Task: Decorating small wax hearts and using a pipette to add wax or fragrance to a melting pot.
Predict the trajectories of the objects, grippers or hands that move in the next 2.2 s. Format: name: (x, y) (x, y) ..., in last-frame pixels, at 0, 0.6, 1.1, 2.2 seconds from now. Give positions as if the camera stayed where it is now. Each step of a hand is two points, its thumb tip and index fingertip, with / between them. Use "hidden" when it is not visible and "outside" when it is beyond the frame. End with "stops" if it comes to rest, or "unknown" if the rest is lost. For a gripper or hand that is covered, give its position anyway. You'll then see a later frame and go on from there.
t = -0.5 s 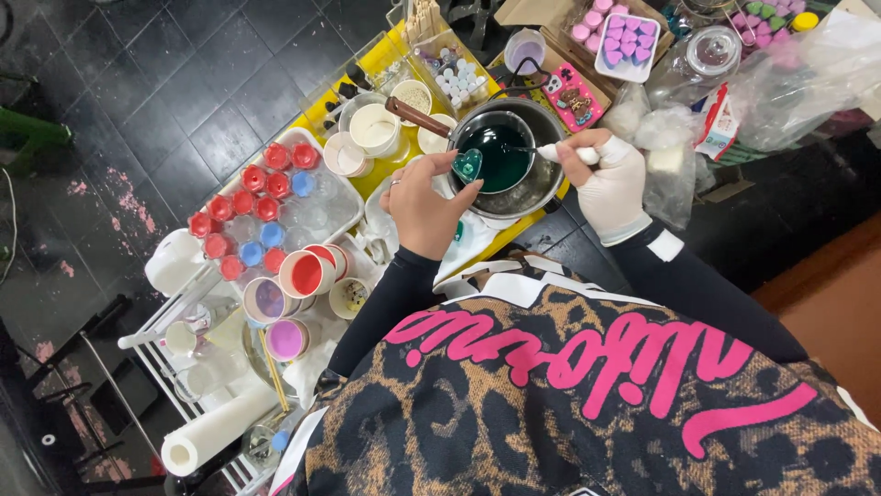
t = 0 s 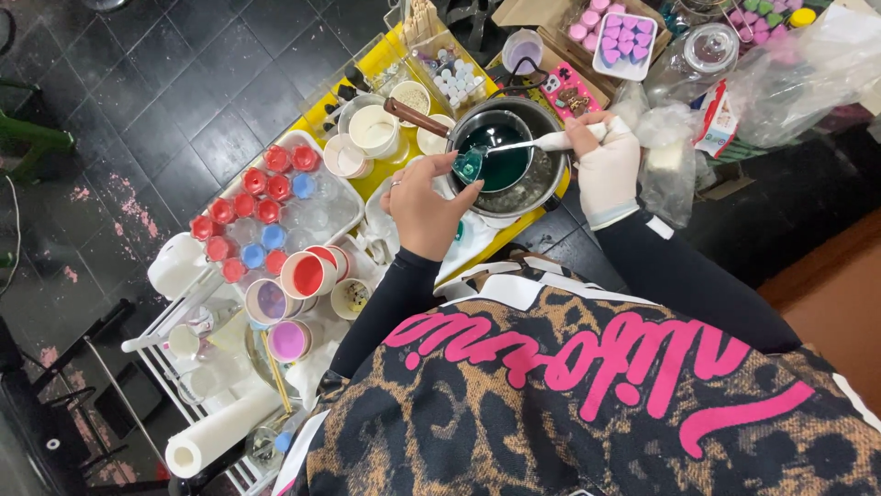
metal spoon with white handle: (542, 142) (564, 132) (543, 162) (537, 137)
right hand: (570, 122)/(573, 125) (608, 109)/(614, 114) (577, 157)/(585, 157) (564, 114)/(569, 113)

